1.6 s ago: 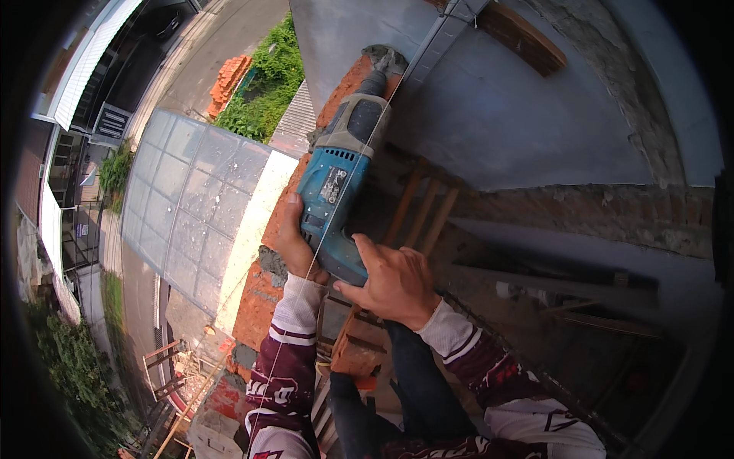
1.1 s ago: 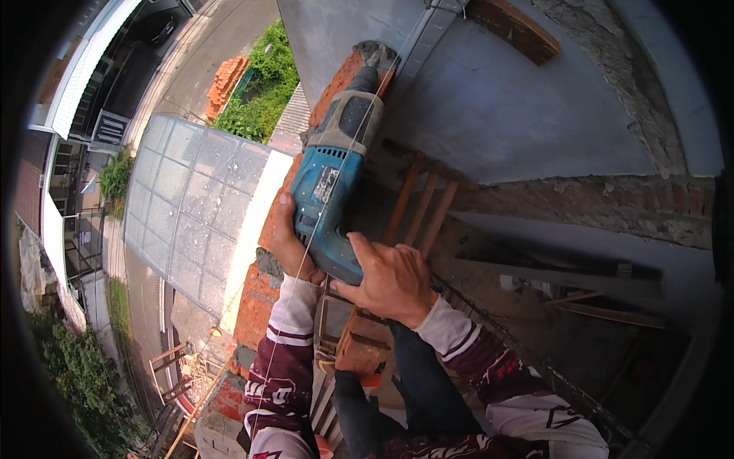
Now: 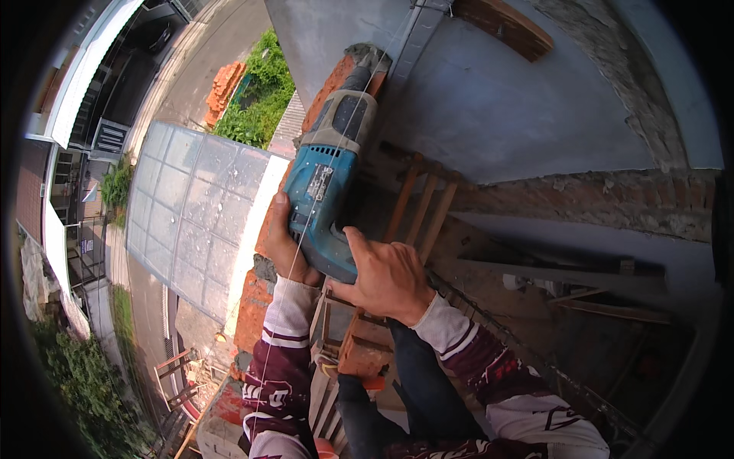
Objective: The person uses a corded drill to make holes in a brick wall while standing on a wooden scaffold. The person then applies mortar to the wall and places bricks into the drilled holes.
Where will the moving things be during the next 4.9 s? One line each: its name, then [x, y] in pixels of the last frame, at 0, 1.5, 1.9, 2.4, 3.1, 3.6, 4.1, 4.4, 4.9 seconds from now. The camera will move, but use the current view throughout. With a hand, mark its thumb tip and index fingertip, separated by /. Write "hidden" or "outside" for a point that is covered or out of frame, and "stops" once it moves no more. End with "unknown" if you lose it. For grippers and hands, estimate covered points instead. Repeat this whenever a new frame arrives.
blue corded drill: [325, 170] [322, 177] [326, 168] [327, 172] [325, 187] [328, 164] [334, 163] [335, 161] [334, 172]
left hand: [280, 195]/[303, 189] [277, 204]/[299, 196] [283, 194]/[302, 186] [286, 199]/[305, 193] [291, 208]/[310, 202] [293, 189]/[312, 186] [299, 184]/[315, 181] [301, 182]/[317, 180] [302, 198]/[321, 194]
right hand: [336, 280]/[352, 230] [334, 292]/[352, 246] [337, 280]/[357, 232] [340, 285]/[359, 235] [341, 293]/[359, 243] [347, 273]/[364, 227] [350, 270]/[366, 223] [350, 268]/[366, 222] [356, 281]/[372, 222]

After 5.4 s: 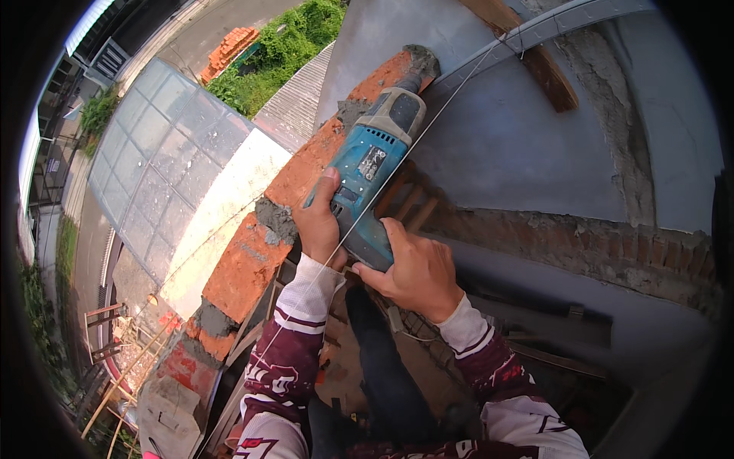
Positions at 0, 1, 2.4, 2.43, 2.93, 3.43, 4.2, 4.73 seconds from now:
blue corded drill: [374, 154] [376, 182] [361, 159] [360, 158] [375, 133] [360, 152] [374, 134] [348, 190]
left hand: [328, 172]/[341, 174] [331, 208]/[342, 204] [311, 170]/[328, 170] [310, 172]/[326, 171] [327, 141]/[340, 143] [310, 165]/[326, 165] [328, 146]/[340, 149] [294, 214]/[308, 209]
right hand: [363, 268]/[390, 221] [368, 295]/[390, 240] [348, 267]/[373, 217] [347, 268]/[372, 218] [360, 237]/[381, 200] [342, 264]/[367, 215] [360, 240]/[381, 198] [333, 305]/[359, 250]

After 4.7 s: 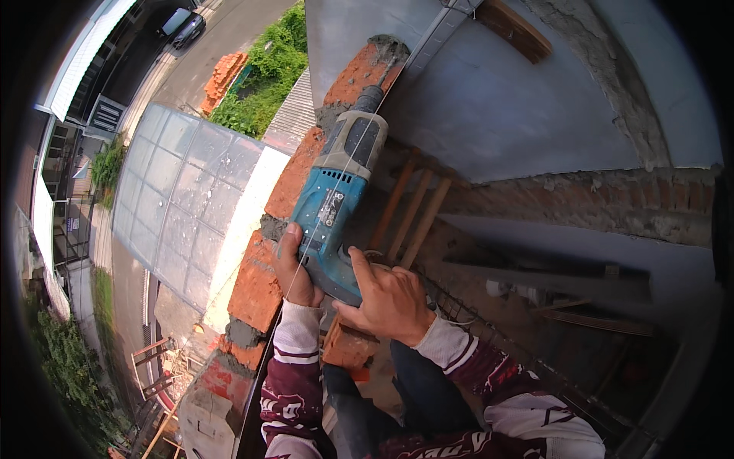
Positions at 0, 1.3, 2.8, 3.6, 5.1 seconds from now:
blue corded drill: [335, 193] [426, 216] [413, 209] [414, 206] [409, 219]
left hand: [289, 226]/[304, 218] [343, 363]/[335, 360] [353, 443]/[332, 437] [355, 439]/[335, 434] [352, 437]/[338, 434]
right hand: [341, 304]/[356, 247] [403, 251]/[423, 236] [382, 244]/[407, 227] [382, 241]/[398, 232] [377, 257]/[395, 245]

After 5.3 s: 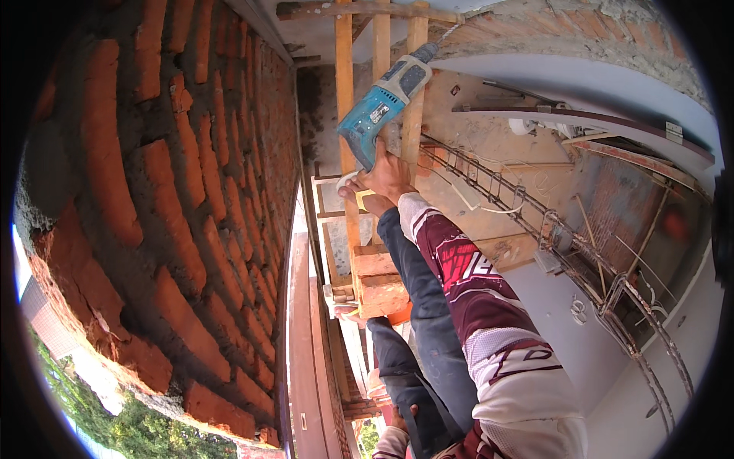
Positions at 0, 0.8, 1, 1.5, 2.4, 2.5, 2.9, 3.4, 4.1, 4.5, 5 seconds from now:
blue corded drill: [381, 106] [375, 95] [372, 90] [383, 100] [360, 28] [363, 30] [359, 34] [369, 40] stops
left hand: [417, 405]/[404, 398] [415, 400]/[402, 396] [415, 399]/[402, 395] [415, 400]/[400, 395] [428, 397]/[406, 394] [427, 396]/[405, 394] [428, 396]/[391, 395] [397, 389]/[368, 380] [404, 376]/[389, 373] [406, 379]/[404, 374] [421, 379]/[422, 371]
right hand: [361, 173]/[380, 139] [358, 159]/[376, 126] [351, 155]/[374, 121] [350, 163]/[376, 131] [303, 72]/[347, 47] [306, 73]/[353, 47] [310, 101]/[355, 69] [391, 275]/[394, 244] [431, 364]/[412, 335] outside outside

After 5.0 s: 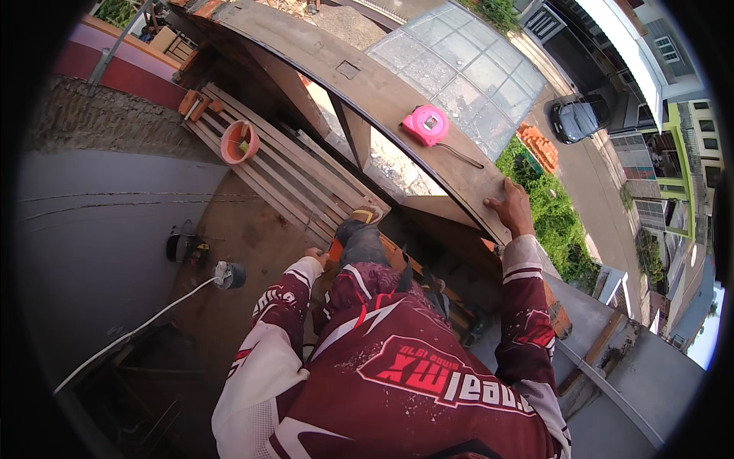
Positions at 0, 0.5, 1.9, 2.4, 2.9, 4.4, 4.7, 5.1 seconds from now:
short bent metal rod: hidden hidden [310, 222] [307, 226] [305, 224] [395, 172] [405, 239] [399, 243]
left hand: [331, 258]/[321, 254] [348, 288]/[343, 294] [325, 243]/[322, 245] [319, 220]/[317, 219] [316, 218]/[316, 218] [399, 177]/[398, 170] [409, 242]/[404, 237] [402, 244]/[401, 242]
right hand: [487, 201]/[505, 180] [482, 200]/[501, 184] [513, 218]/[535, 188] [535, 208]/[545, 176] [535, 208]/[543, 178] [481, 189]/[493, 180] [472, 161]/[480, 154] [472, 158]/[478, 151]

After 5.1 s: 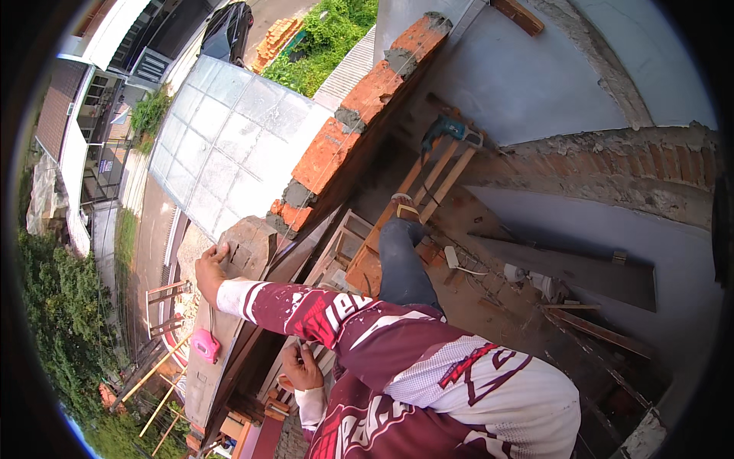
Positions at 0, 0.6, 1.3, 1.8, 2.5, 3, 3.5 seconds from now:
short bent metal rod: [299, 355] [281, 360] [359, 296] [430, 216] [440, 42] [440, 32] [449, 30]
left hand: [303, 344]/[303, 342] [274, 348]/[271, 342] [363, 319]/[371, 311] [232, 238]/[217, 225] [227, 250]/[202, 244] [225, 254]/[203, 251] [226, 255]/[205, 251]
right hand: [217, 269]/[212, 256] [303, 293]/[292, 271] [375, 284]/[361, 290] [423, 219]/[417, 218] [433, 47]/[436, 47] [438, 38]/[436, 40] [447, 33]/[448, 34]

